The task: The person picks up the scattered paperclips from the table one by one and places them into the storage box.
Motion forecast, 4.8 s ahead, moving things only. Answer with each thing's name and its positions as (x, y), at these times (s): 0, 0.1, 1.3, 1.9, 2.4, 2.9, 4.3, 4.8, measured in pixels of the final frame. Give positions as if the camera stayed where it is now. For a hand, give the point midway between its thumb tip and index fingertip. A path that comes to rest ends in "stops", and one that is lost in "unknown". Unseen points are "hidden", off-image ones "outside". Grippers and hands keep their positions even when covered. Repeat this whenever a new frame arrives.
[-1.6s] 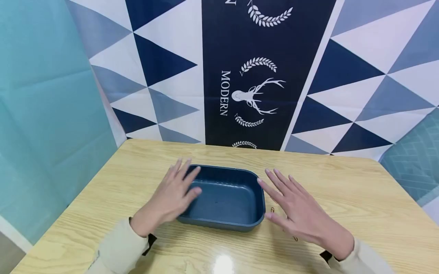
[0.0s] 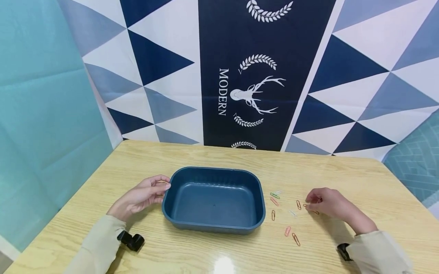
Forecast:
red paperclip: (307, 205) (307, 205) (309, 203) (316, 196) (296, 211) (294, 208) (293, 187) (276, 178)
right hand: (314, 204) (315, 207) (319, 205) (326, 197) (313, 196) (303, 210) (301, 189) (284, 179)

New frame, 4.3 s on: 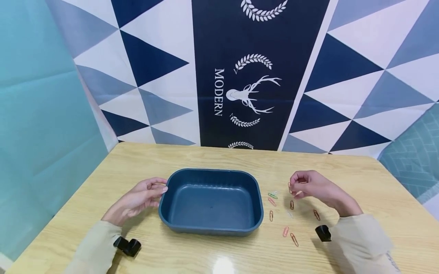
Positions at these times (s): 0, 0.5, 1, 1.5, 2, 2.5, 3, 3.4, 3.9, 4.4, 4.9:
red paperclip: (290, 187) (273, 178) (255, 175) (243, 174) (241, 172) (236, 193) stops
right hand: (299, 189) (281, 179) (262, 172) (251, 172) (247, 171) (249, 168) (256, 165) (263, 167) (272, 173) (288, 179) (312, 195)

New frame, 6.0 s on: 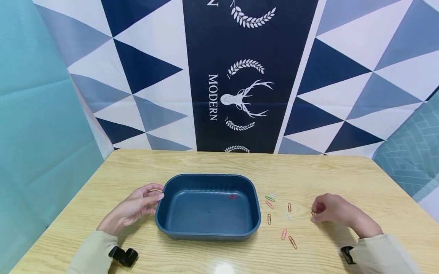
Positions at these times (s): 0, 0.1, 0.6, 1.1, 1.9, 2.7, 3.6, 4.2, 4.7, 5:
red paperclip: (313, 215) (313, 215) (312, 214) (312, 210) (311, 204) (310, 199) (302, 190) (291, 192) (268, 189) (261, 191)

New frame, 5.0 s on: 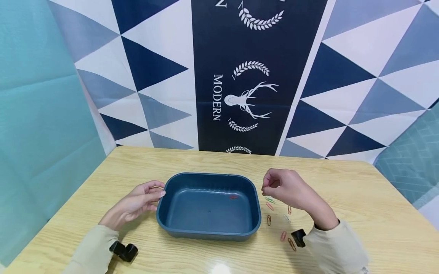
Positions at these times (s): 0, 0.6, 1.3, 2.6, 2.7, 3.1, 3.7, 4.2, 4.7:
red paperclip: (263, 192) (250, 192) (244, 191) (239, 214) stops
right hand: (271, 191) (257, 190) (251, 189) (252, 179) (253, 177) (256, 179) (267, 180) (277, 190) (279, 196)

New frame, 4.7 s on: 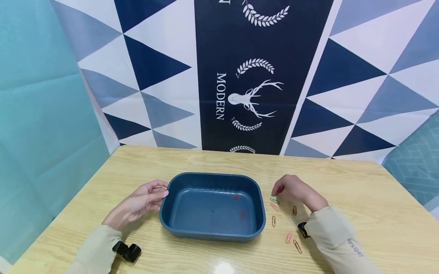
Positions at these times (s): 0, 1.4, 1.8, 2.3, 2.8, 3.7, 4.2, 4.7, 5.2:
white paperclip: (276, 196) (279, 185) (277, 178) (273, 176) (269, 176) (256, 181) (249, 184) (242, 188) (228, 219)
right hand: (284, 197) (288, 183) (284, 174) (280, 174) (276, 174) (264, 180) (256, 184) (248, 187) (247, 184)

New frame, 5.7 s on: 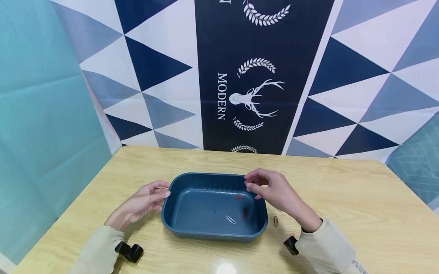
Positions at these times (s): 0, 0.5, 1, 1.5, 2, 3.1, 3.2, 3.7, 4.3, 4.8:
green paperclip: (277, 201) (277, 201) (277, 201) (277, 201) (275, 199) (276, 199) (276, 199) (277, 189) (274, 179) (271, 175)
right hand: (253, 183) (258, 181) (271, 178) (279, 187) (281, 198) (284, 198) (285, 197) (286, 189) (281, 179) (279, 171)

